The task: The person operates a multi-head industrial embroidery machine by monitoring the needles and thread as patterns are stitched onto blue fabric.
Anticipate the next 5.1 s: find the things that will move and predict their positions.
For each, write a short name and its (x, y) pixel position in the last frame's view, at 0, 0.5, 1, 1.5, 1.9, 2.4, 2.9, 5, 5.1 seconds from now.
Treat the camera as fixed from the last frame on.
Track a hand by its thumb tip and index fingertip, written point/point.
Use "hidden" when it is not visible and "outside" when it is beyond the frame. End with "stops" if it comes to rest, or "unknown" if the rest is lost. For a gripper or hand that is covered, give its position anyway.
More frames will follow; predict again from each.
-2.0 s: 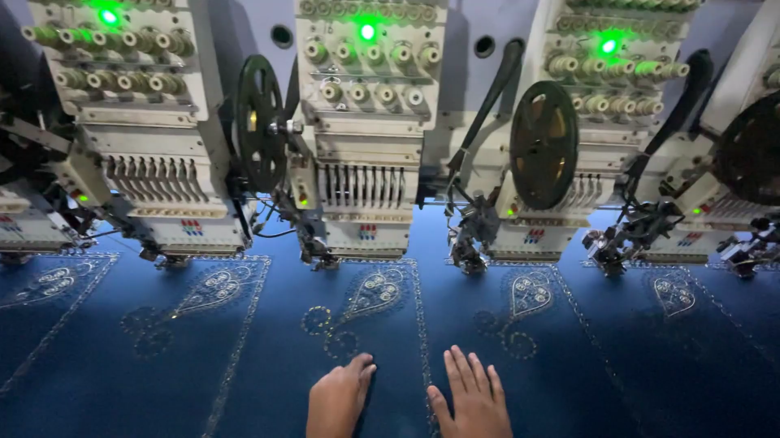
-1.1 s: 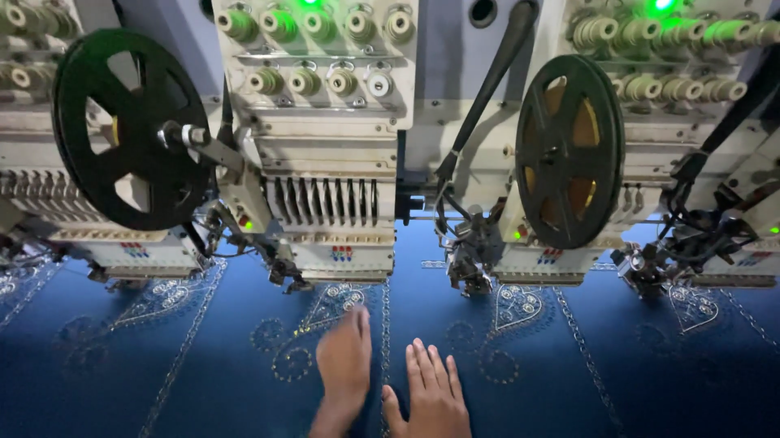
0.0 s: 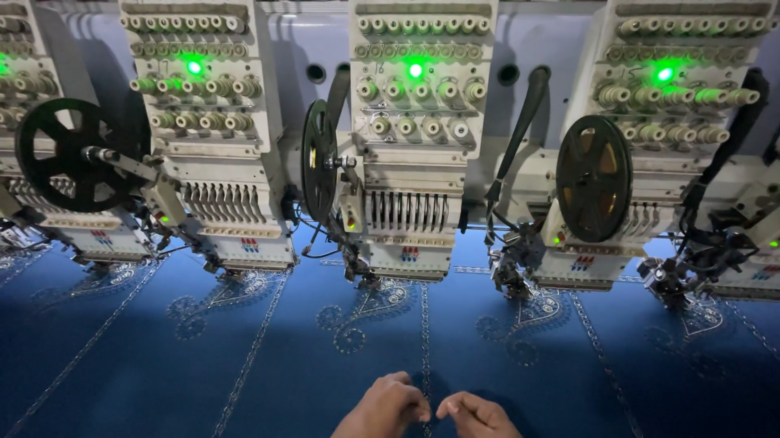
left hand: (424, 411)/(434, 416) (439, 382)/(438, 394) (470, 352)/(479, 353) (467, 340)/(473, 340) (423, 385)/(443, 363) outside/(433, 408) (389, 411)/(381, 376) (435, 423)/(434, 423) (431, 413)/(427, 424)
right hand: (450, 402)/(437, 414) (494, 398)/(495, 383) (525, 363)/(521, 351) (518, 353)/(525, 340) (487, 361)/(510, 342) (460, 405)/(471, 375) (430, 425)/(440, 392) unknown

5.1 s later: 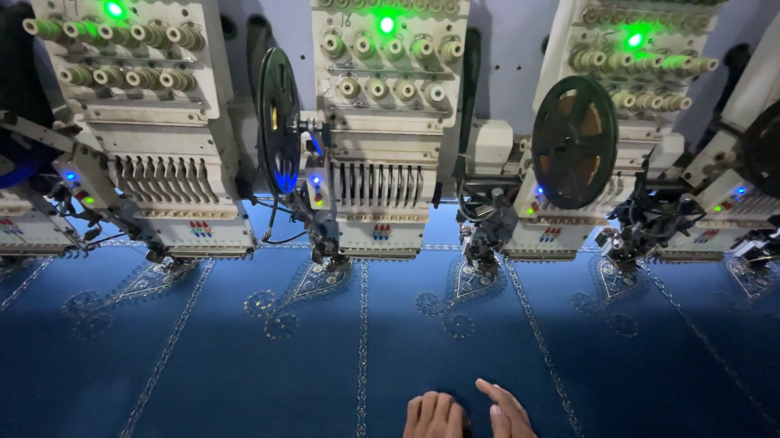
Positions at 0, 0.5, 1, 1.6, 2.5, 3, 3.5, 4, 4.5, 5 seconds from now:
left hand: (460, 405)/(455, 417) (358, 361)/(357, 374) (335, 328)/(335, 344) (334, 336)/(342, 328) (313, 295)/(313, 319) (312, 300)/(308, 312) (319, 307)/(330, 300) (351, 308)/(348, 306) (359, 303)/(365, 300) (325, 283)/(333, 290)
right hand: (492, 398)/(477, 381) (446, 387)/(450, 368) (349, 351)/(364, 320) (346, 337)/(356, 305) (356, 265)/(362, 269) (360, 271)/(359, 275) (358, 318)/(355, 323) (365, 306)/(363, 306) (371, 300)/(369, 298) (346, 297)/(343, 280)

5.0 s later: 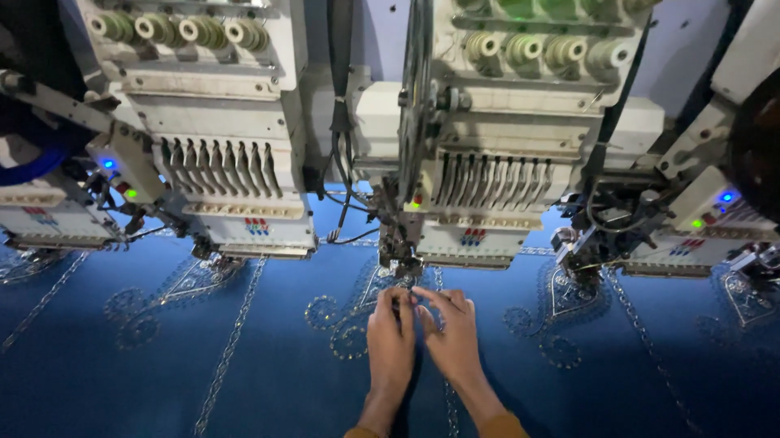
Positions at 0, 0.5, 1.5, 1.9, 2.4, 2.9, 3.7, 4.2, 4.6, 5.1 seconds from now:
left hand: (404, 297)/(411, 303) (404, 298)/(410, 301) (398, 298)/(405, 295) (399, 296)/(407, 297) (399, 297)/(405, 297) (404, 301)/(411, 303) (427, 357)/(421, 367) outside outside unknown
right hand: (423, 311)/(418, 290) (418, 311)/(413, 299) (415, 304)/(413, 295) (415, 308)/(412, 296) (410, 312)/(408, 299) (417, 316)/(416, 328) (417, 390)/(421, 411) unknown

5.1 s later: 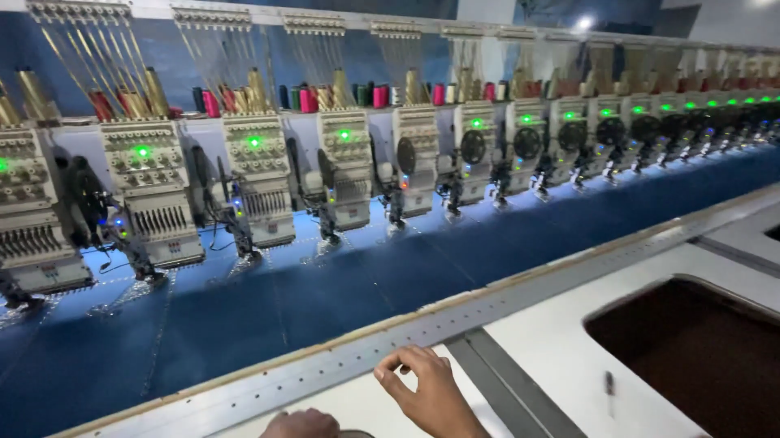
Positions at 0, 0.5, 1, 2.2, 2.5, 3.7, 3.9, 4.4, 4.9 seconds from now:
left hand: outside (479, 399)/(461, 351) (599, 419)/(562, 367) (476, 315)/(446, 300) (424, 303)/(398, 292) (286, 246)/(280, 245) (276, 233)/(276, 232) (290, 262)/(295, 260) (283, 250)/(286, 253)
right hand: (379, 370)/(383, 380) (554, 408)/(548, 395) outside/(708, 415) (501, 302)/(486, 286) (442, 287)/(429, 278) (293, 234)/(293, 230) (287, 240)/(283, 238) (308, 283)/(285, 257) (296, 252)/(294, 258)

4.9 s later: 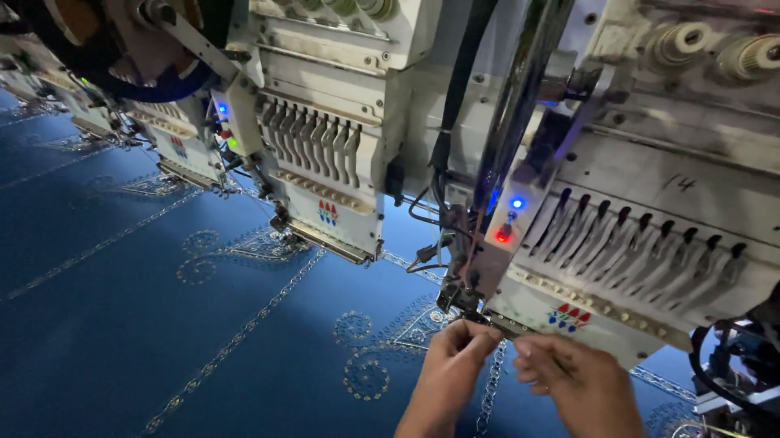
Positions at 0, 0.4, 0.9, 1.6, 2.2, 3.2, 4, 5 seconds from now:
thin embroidery thread: (507, 339) (505, 327) (497, 319) (493, 322) hidden (476, 383) (486, 356) (483, 338)
left hand: (494, 329)/(495, 340) (493, 315)/(500, 347) (478, 324)/(485, 332) (487, 325)/(480, 344) (487, 436)/outside (472, 379)/(479, 384) (474, 346)/(472, 361) (468, 339)/(479, 323)
right hand: (523, 345)/(512, 347) (522, 330)/(517, 327) (523, 320)/(522, 317) (510, 325)/(510, 324) (496, 370)/(494, 359) (464, 396)/(456, 406) (494, 365)/(485, 362) (489, 348)/(490, 347)

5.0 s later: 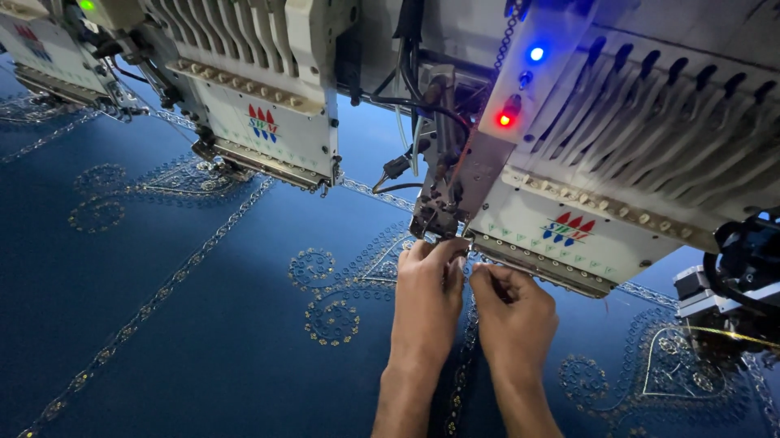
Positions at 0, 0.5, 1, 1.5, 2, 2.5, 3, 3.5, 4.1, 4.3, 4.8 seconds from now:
thin embroidery thread: (470, 258) (470, 258) (467, 300) (456, 296) (458, 290) (467, 284) (461, 284) (468, 281) (463, 278) (465, 277) (477, 256)
left hand: (454, 259)/(466, 240) (452, 262)/(466, 240) (476, 268)/(482, 281) (441, 320)/(464, 322) (452, 280)/(454, 296) (470, 254)/(448, 321) (450, 266)/(449, 291) (466, 271)/(455, 301) (456, 262)/(457, 280) (455, 258)/(452, 278) (456, 259)/(467, 248)
right hand: (478, 268)/(478, 268) (477, 268)/(479, 267) (457, 342)/(460, 354) (439, 345)/(446, 272) (464, 300)/(451, 301) (474, 291)/(459, 294) (472, 293)/(461, 290) (475, 291)/(460, 288) (474, 288)/(463, 282) (473, 285)/(462, 283) (482, 269)/(481, 268)

